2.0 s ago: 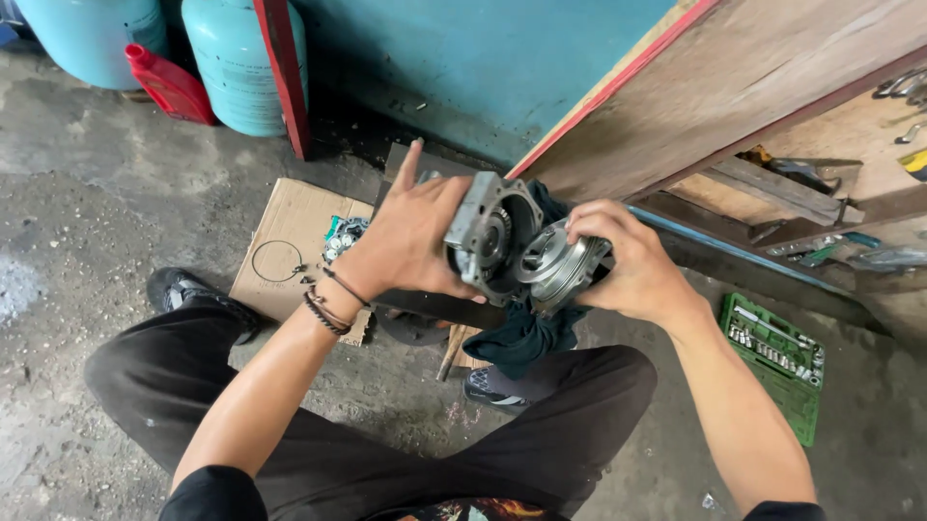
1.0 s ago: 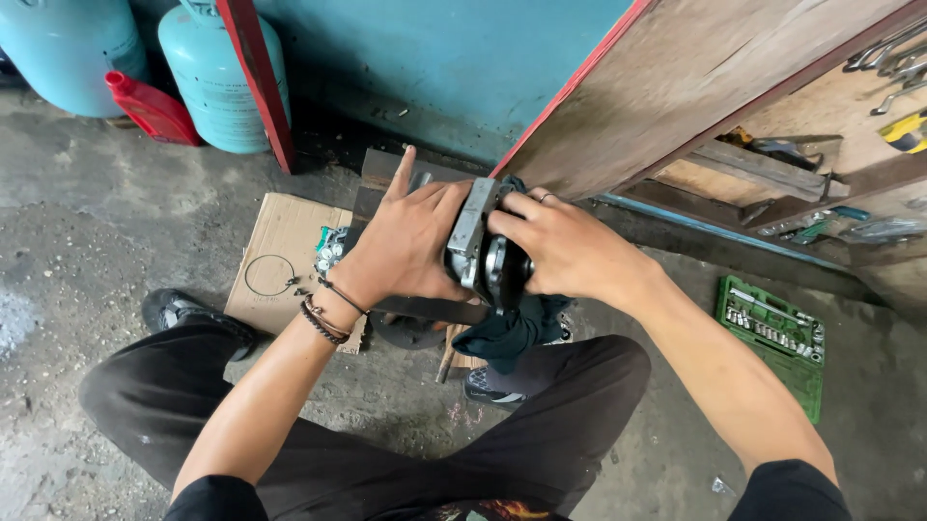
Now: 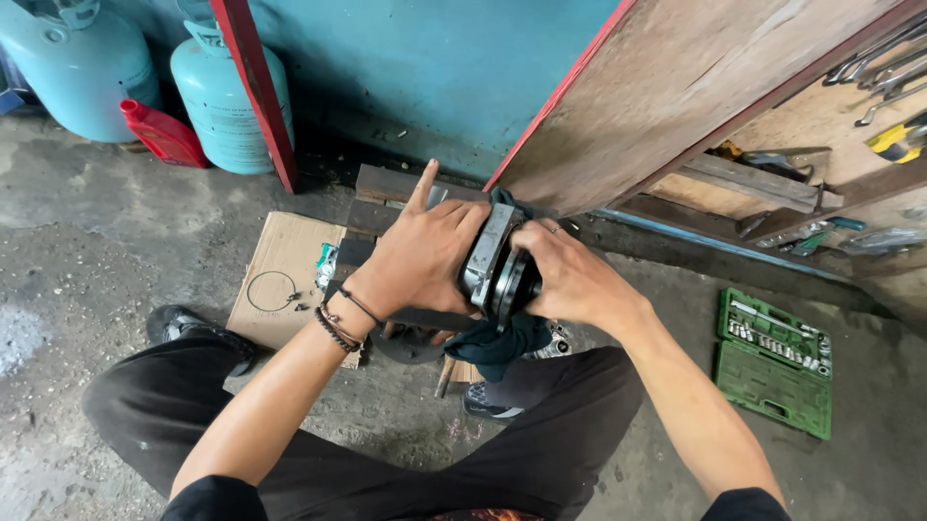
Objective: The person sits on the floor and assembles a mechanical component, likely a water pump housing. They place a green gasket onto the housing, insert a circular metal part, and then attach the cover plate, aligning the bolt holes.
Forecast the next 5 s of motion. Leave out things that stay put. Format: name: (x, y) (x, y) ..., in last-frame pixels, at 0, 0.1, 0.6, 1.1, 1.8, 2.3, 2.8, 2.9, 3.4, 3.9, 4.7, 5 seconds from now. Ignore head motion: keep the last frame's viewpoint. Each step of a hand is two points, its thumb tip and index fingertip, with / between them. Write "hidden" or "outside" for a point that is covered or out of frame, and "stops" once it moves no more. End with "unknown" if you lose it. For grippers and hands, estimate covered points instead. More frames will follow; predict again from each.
silver metal pump housing: (478, 256) (479, 258) (454, 246) (435, 238) (431, 230) (401, 234) (390, 239) (390, 237) (410, 232) (458, 244) (444, 247) (440, 244)
round cover plate with shaft and rotor: (514, 284) (513, 285) (492, 272) (475, 265) (473, 255) (447, 251) (435, 244) (432, 243) (455, 246) (507, 267) (501, 270) (496, 266)
left hand: (472, 309)/(486, 211) (471, 310)/(486, 213) (457, 304)/(468, 195) (446, 308)/(456, 189) (453, 302)/(446, 174) (422, 257)/(412, 186) (409, 259)/(388, 192) (404, 253)/(380, 192) (437, 302)/(416, 183) (455, 289)/(483, 176) (419, 226)/(430, 228) (415, 203)/(430, 221)
right hand: (529, 302)/(514, 249) (528, 302)/(510, 250) (519, 289)/(486, 227) (519, 271)/(467, 215) (519, 269)/(458, 208) (494, 276)/(411, 203) (478, 263)/(394, 208) (476, 261)/(394, 204) (504, 275)/(434, 201) (521, 285)/(506, 228) (517, 293)/(502, 229) (512, 293)/(500, 225)

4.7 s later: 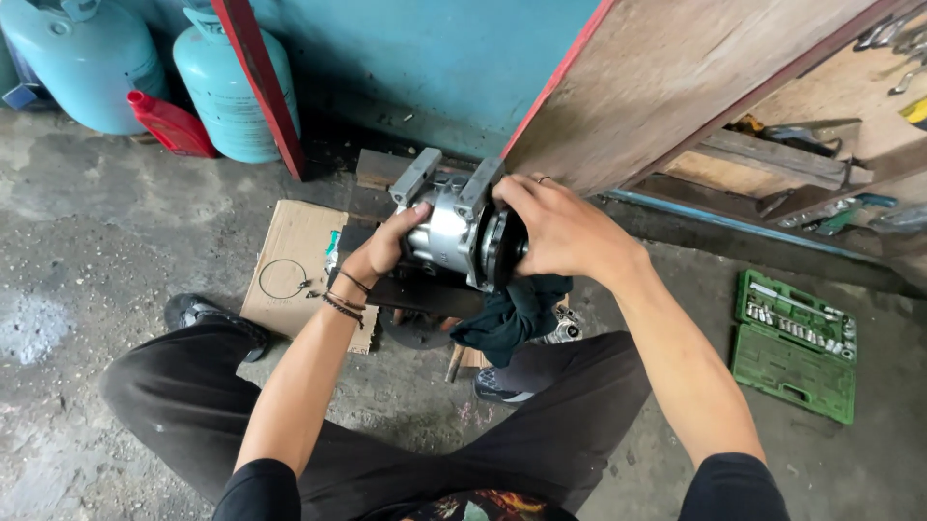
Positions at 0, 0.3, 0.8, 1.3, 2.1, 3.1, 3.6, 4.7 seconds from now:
silver metal pump housing: (446, 226) (442, 223) (429, 227) (429, 230) (427, 237) (422, 246) (422, 243) (407, 246)
round cover plate with shaft and rotor: (501, 247) (496, 243) (479, 250) (482, 255) (480, 257) (475, 264) (478, 262) (468, 261)
left hand: (422, 206)/(435, 208) (416, 182)/(433, 200) (425, 204)/(401, 179) (408, 230)/(397, 177) (410, 253)/(400, 187) (406, 258)/(395, 199) (396, 251)/(391, 203) (378, 260)/(390, 182)
right hand: (518, 270)/(501, 204) (514, 270)/(498, 200) (471, 266)/(477, 212) (474, 262)/(482, 228) (487, 265)/(480, 228) (477, 276)/(476, 225) (443, 313)/(491, 202) (443, 317)/(461, 195)

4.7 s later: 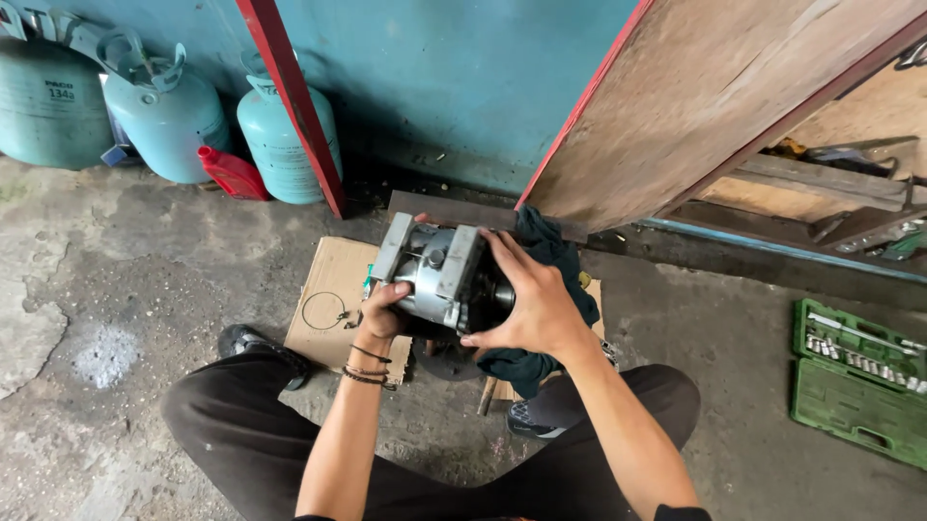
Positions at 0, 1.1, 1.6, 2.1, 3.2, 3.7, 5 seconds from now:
round cover plate with shaft and rotor: (485, 289) (432, 235) (471, 237) (450, 253) (433, 250) (425, 247) (444, 253)
left hand: (404, 287)/(419, 215) (383, 248)/(423, 238) (403, 229)/(433, 236) (394, 278)/(390, 255) (382, 257)/(376, 265) (428, 291)/(404, 222) (423, 291)/(405, 227)
right hand: (461, 343)/(478, 228) (438, 300)/(438, 184) (466, 295)/(475, 185) (448, 315)/(450, 202) (442, 300)/(440, 199) (444, 308)/(430, 208) (464, 306)/(499, 242)

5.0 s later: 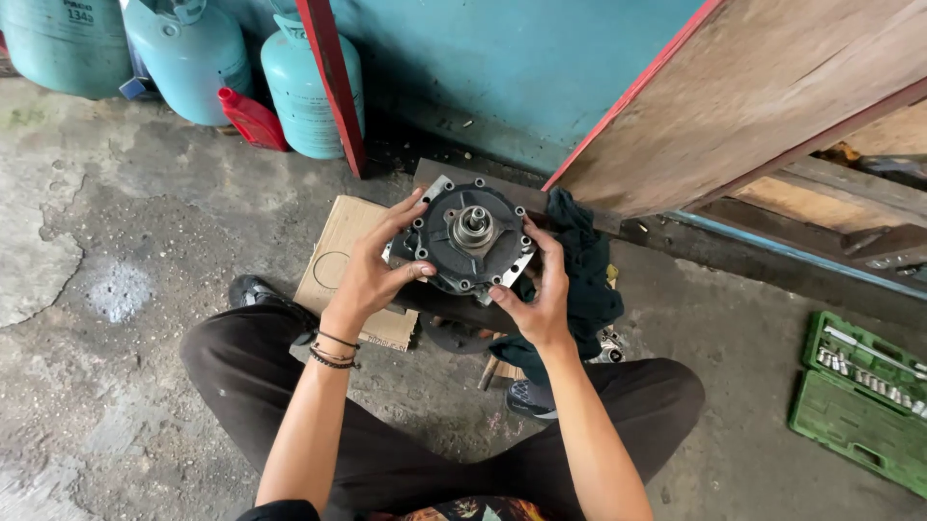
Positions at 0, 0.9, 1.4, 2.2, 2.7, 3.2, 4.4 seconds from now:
round cover plate with shaft and rotor: (471, 234) (474, 229) (476, 231) (478, 230) (478, 230) (478, 230) (487, 220)
left hand: (444, 272)/(430, 204) (436, 263)/(426, 211) (436, 259)/(427, 209) (399, 268)/(396, 264) (386, 288)/(398, 317) (510, 269)/(512, 172) (510, 224)/(495, 197)
right hand: (484, 290)/(525, 227) (485, 295)/(524, 228) (493, 284)/(525, 231) (571, 243)/(556, 242) (562, 274)/(568, 277) (567, 273)/(572, 264) (518, 277)/(535, 265)

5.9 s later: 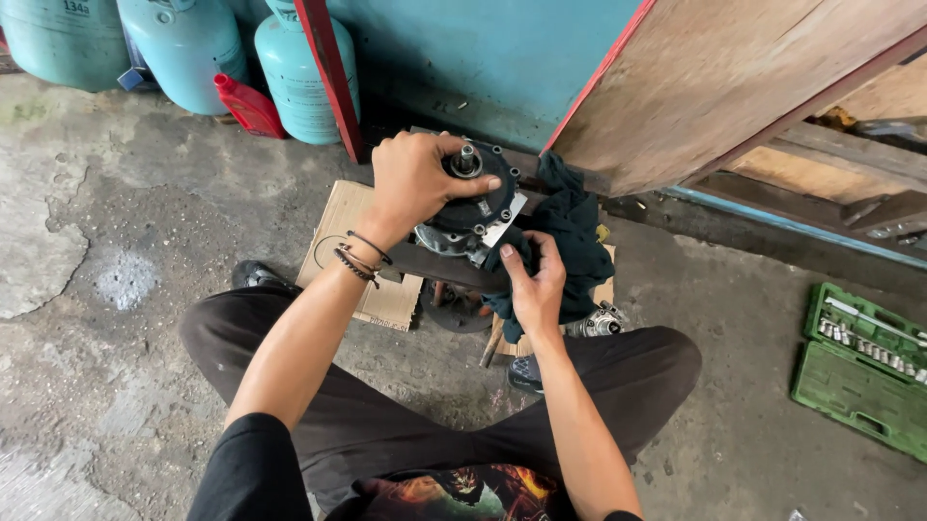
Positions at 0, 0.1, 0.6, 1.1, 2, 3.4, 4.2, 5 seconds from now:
silver metal pump housing: (463, 220) (464, 221) (464, 216) (459, 207) (445, 206) stops
round cover plate with shaft and rotor: (466, 185) (467, 184) (461, 172) (438, 151) (401, 150) (558, 223) stops
dark green rag: (562, 246) (562, 247) (564, 241) (561, 240) (528, 275) stops
left hand: (493, 180)/(473, 157) (493, 179)/(471, 159) (480, 162)/(462, 149) (433, 109)/(429, 118) (369, 123)/(411, 136) (509, 316)/(521, 300) (348, 280)/(342, 279) (328, 285)/(324, 281)
right hand: (501, 250)/(517, 239) (498, 251)/(516, 240) (499, 251)/(516, 242) (499, 251)/(514, 241) (441, 182)/(455, 99) (543, 229)/(584, 196) unknown

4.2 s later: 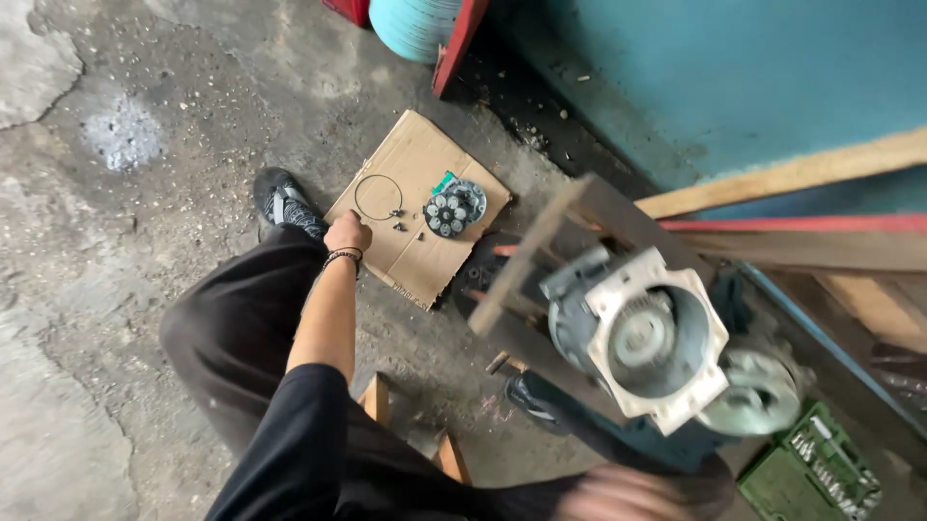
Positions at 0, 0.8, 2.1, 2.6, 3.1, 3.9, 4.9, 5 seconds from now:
thin green O-ring gasket: (378, 197) (364, 206) (396, 234) (399, 270) hidden outside outside outside
left hand: (367, 227)/(359, 220) (342, 224)/(339, 218) (399, 242)/(398, 239) (384, 260)/(379, 253) (470, 468)/(492, 439) (498, 477)/(506, 470) (496, 435)/(498, 432) (509, 458)/(500, 452)

